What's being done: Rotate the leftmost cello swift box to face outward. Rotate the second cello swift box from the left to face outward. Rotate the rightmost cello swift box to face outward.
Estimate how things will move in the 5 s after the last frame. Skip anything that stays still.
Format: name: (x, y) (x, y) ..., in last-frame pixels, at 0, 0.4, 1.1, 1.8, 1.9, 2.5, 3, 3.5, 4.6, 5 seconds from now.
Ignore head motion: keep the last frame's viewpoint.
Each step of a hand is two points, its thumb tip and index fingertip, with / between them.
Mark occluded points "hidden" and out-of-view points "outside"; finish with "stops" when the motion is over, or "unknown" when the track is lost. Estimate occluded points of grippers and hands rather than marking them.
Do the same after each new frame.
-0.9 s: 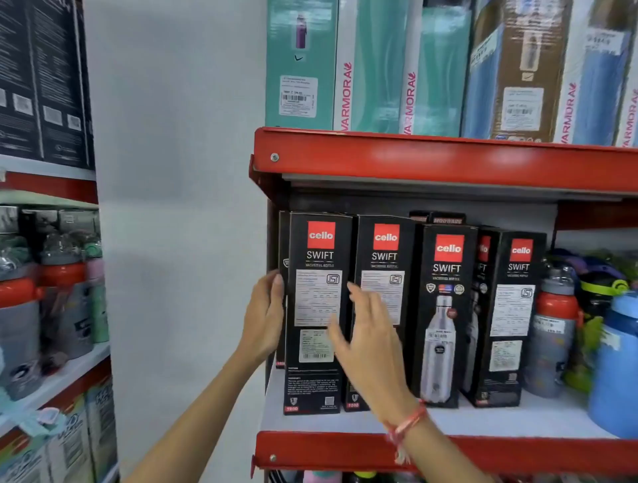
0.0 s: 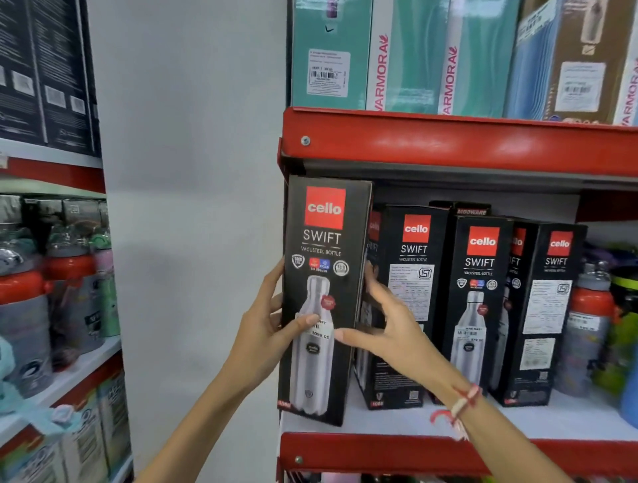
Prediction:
black Cello Swift bottle box: (322, 301) (338, 311) stops
black Cello Swift bottle box: (404, 304) (404, 304) (404, 304) (425, 314) (427, 309) (407, 312) (412, 308) stops
black Cello Swift bottle box: (539, 314) (539, 314) (539, 314) (539, 314) (539, 314) (539, 314) (539, 314) (535, 314) (526, 314) (541, 317)
left hand: (315, 316)/(294, 260) (338, 324)/(303, 263) (333, 321)/(291, 275) (416, 321)/(389, 272) (430, 328)/(388, 269) (412, 330)/(375, 263) (404, 329)/(395, 266) (502, 321)/(502, 298) (529, 342)/(501, 284) (522, 329)/(501, 297)
right hand: (332, 334)/(354, 259) (348, 326)/(368, 265) (391, 296)/(396, 277) (430, 327)/(483, 254) (446, 330)/(483, 249) (438, 306)/(447, 244) (444, 296)/(449, 254) (511, 308)/(573, 290) (579, 274)/(544, 268) (583, 292)/(589, 262)

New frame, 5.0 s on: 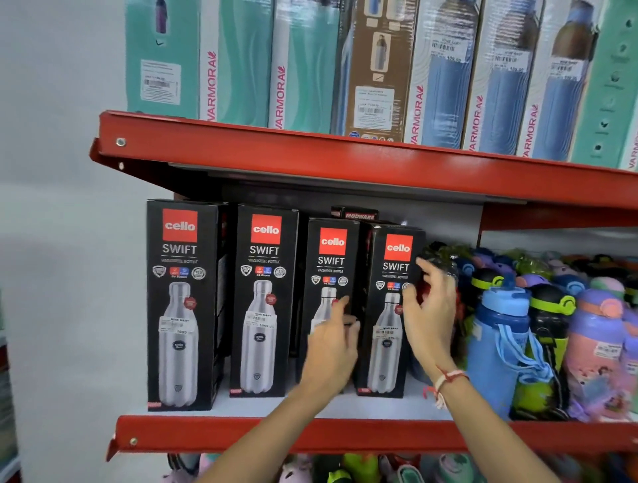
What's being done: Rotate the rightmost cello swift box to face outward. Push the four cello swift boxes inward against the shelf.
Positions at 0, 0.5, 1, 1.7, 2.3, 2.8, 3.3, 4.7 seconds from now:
black Cello Swift bottle box: (262, 301) (262, 301) (262, 301) (251, 305) (262, 315) stops
black Cello Swift bottle box: (328, 304) (328, 304) (328, 304) (328, 304) (328, 304) (328, 304) (332, 312) (329, 321)
left hand: (353, 319)/(344, 291) (138, 344)/(136, 308) (94, 365)/(121, 327) (223, 336)/(213, 314) (219, 370)/(222, 335) (337, 344)/(312, 322) (313, 347)/(308, 341) (390, 334)/(377, 329)
right hand: (409, 287)/(415, 261) (182, 341)/(216, 305) (172, 363)/(209, 323) (257, 345)/(280, 325) (265, 384)/(291, 343) (346, 348)/(353, 333) (357, 349)/(352, 343) (411, 336)/(416, 320)

